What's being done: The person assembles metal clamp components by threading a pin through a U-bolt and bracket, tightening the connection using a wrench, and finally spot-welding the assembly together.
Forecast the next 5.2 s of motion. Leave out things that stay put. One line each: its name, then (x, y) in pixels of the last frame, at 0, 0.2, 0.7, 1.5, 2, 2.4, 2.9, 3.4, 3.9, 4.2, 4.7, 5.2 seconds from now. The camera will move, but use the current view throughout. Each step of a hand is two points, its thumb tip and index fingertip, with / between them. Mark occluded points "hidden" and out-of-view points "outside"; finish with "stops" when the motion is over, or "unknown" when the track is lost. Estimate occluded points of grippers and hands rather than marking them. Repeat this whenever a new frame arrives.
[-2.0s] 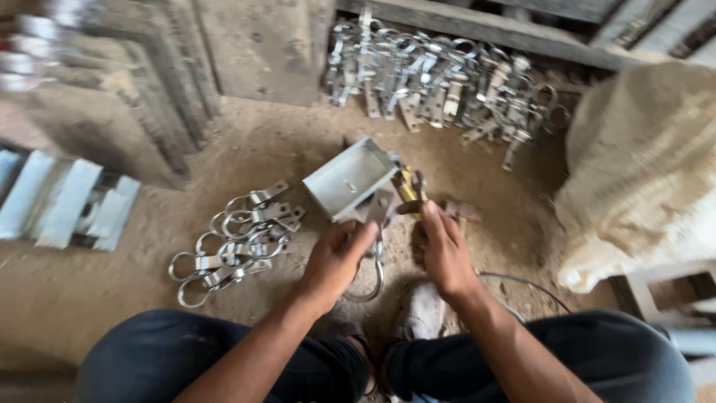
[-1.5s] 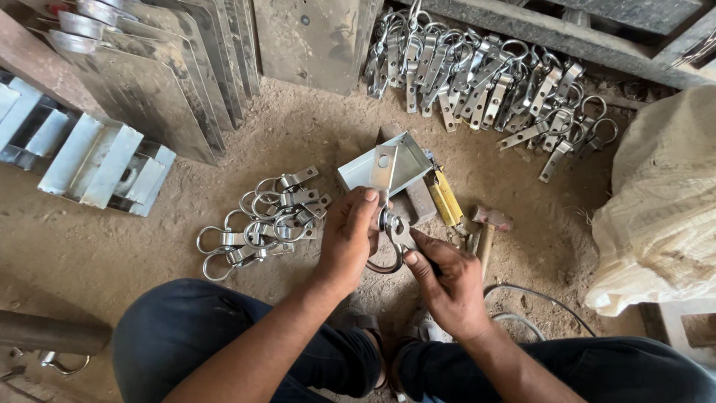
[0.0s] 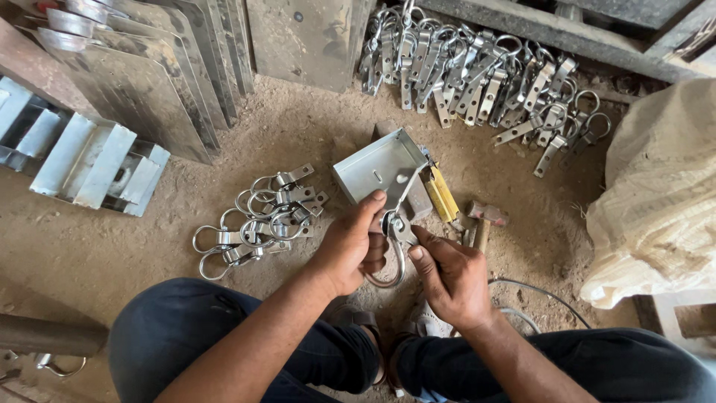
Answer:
steel ring clamp with bracket: (392, 227) (385, 216) (386, 216) (367, 215) (390, 213) (394, 220) (395, 225) (404, 238) (405, 229) (400, 215) stops
open-ended steel wrench: (409, 240) (421, 231) (419, 227) (496, 210) (430, 289) (445, 225) stops
left hand: (378, 194)/(382, 220) (371, 186)/(376, 207) (390, 207)/(393, 194) (351, 182)/(364, 207) (375, 184)/(395, 208) (378, 191)/(399, 205) (376, 196)/(399, 197) (406, 222)/(401, 176) (406, 223)/(419, 200) (391, 209)/(407, 210) (390, 207)/(403, 217) (389, 207)/(401, 216)
right hand: (417, 248)/(417, 227) (421, 243)/(415, 232) (415, 238)/(406, 257) (455, 269)/(452, 253) (418, 287)/(418, 288) (440, 247)/(419, 248) (439, 249)/(422, 257) (441, 248)/(425, 259) (437, 247)/(421, 259) stops

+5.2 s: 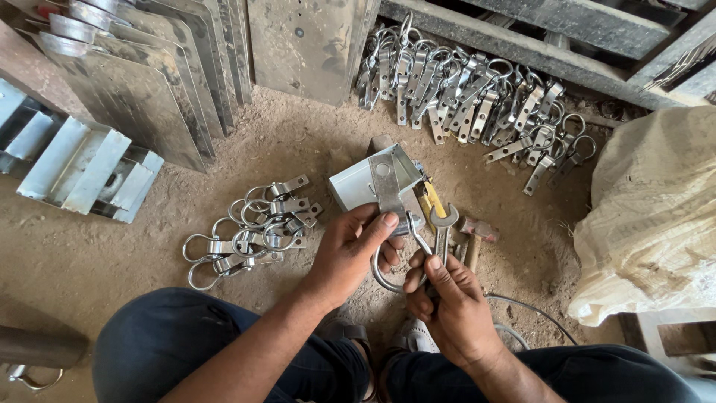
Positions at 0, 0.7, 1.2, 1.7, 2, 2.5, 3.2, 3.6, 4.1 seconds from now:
open-ended steel wrench: (442, 237) (420, 249) (417, 253) (408, 255) (404, 257) (419, 268) (422, 252) (413, 255) (414, 266)
left hand: (390, 217)/(401, 226) (374, 210)/(393, 227) (375, 211)/(392, 231) (373, 212)/(377, 241) (377, 215)/(377, 240) (389, 217)/(392, 239) (401, 229)/(403, 213) (398, 217)/(396, 228) (405, 223)/(389, 208)
right hand: (435, 259)/(415, 265) (423, 266)/(424, 238) (420, 271)/(421, 242) (413, 278)/(408, 257) (408, 281)/(396, 265) (403, 290)/(400, 281) (417, 273)/(403, 281) (423, 265)/(409, 289) (427, 262)/(414, 294)

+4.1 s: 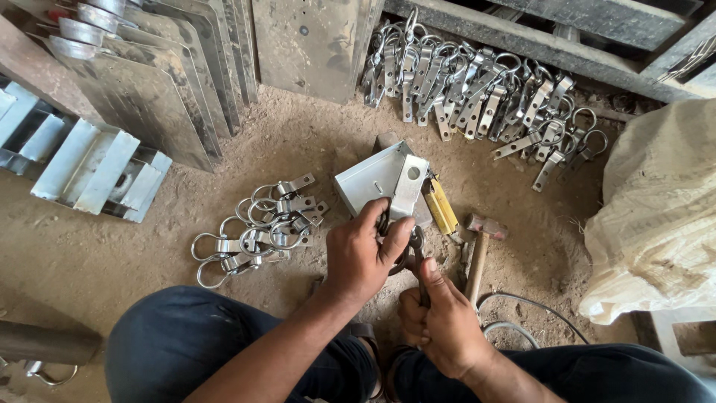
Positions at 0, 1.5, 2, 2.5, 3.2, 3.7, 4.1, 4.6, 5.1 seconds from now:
steel ring clamp with bracket: (403, 218) (403, 230) (425, 247) (388, 238) (385, 230) (390, 237) (389, 252) (387, 259) (379, 237)
open-ended steel wrench: (418, 263) (456, 246) (470, 243) (422, 262) (407, 265) (409, 267) (408, 270) (408, 272) (446, 257)
left hand: (409, 220)/(393, 204) (400, 222)/(415, 217) (420, 296)/(441, 260) (376, 207)/(404, 224) (384, 212)/(398, 224) (378, 210)/(402, 242) (381, 210)/(393, 242) (388, 216)/(396, 245) (372, 199)/(393, 236)
right hand: (431, 259)/(419, 291) (439, 260)/(430, 287) (457, 257)/(439, 274) (419, 281)/(412, 281) (418, 282)/(416, 264) (417, 280)/(415, 271) (414, 284)/(418, 269) (416, 278)/(416, 261) (475, 306)/(467, 290)

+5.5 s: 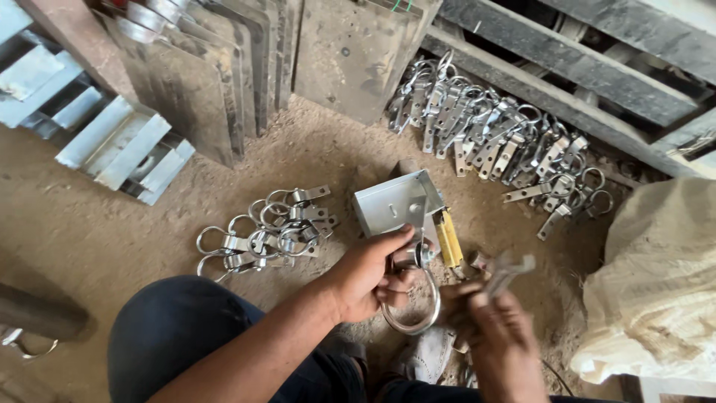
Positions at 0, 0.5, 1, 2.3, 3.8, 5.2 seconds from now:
steel ring clamp with bracket: (414, 262) (428, 263) (451, 271) (431, 269) (406, 262) (389, 201)
open-ended steel wrench: (503, 275) (467, 270) (484, 269) (464, 268) (397, 305) (397, 305)
left hand: (404, 226)/(430, 254) (432, 265)/(431, 231) (437, 325)/(482, 291) (420, 242)/(438, 236) (407, 250)/(397, 263) (377, 211)/(366, 195)
right hand: (483, 297)/(462, 292) (460, 292)/(440, 293) (483, 290)/(468, 284) (464, 287)/(444, 290) (437, 283)/(449, 271) (397, 190)/(400, 194)

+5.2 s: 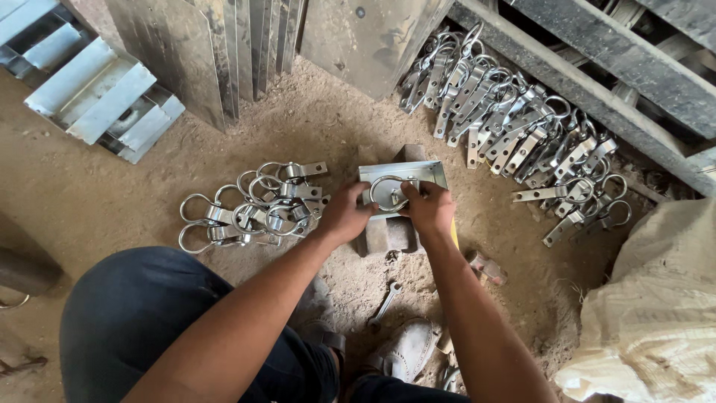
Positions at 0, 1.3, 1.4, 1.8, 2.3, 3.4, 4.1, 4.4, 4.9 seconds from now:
steel ring clamp with bracket: (393, 194) (402, 191) (402, 192) (403, 195) (395, 180) stops
wooden-handled hammer: (488, 272) (488, 272) (488, 272) (488, 272) (488, 272) (468, 286) (491, 281) (526, 246) (426, 202)
left hand: (378, 204)/(368, 183) (395, 217)/(401, 166) (394, 216)/(400, 164) (391, 209)/(400, 159) (397, 172)/(397, 163) (394, 158)/(379, 161) (396, 161)/(379, 162) (396, 161)/(379, 155) (390, 157)/(383, 165)
right hand: (403, 184)/(405, 188) (405, 183)/(407, 190) (406, 183)/(407, 189) (406, 182)/(407, 190) (401, 179)/(405, 191) (450, 299)/(471, 292) (467, 321)/(468, 311) (513, 258)/(499, 272) (417, 218)/(414, 239)

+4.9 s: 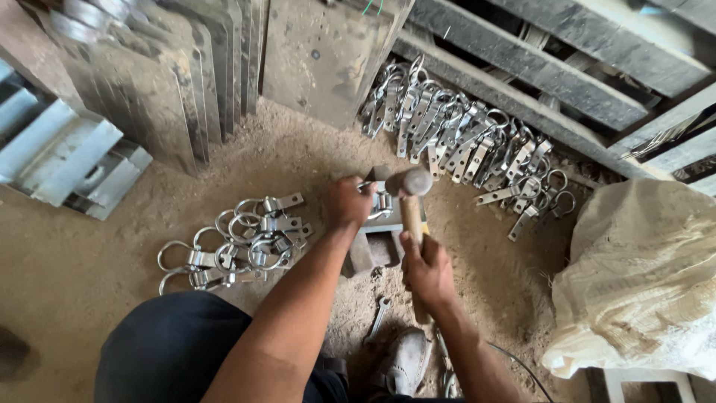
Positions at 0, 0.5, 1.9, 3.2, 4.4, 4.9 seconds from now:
wooden-handled hammer: (412, 218) (407, 220) (413, 223) (403, 233) (414, 230) (413, 231)
right hand: (406, 234)/(406, 253) (399, 235)/(405, 254) (396, 245)/(405, 255) stops

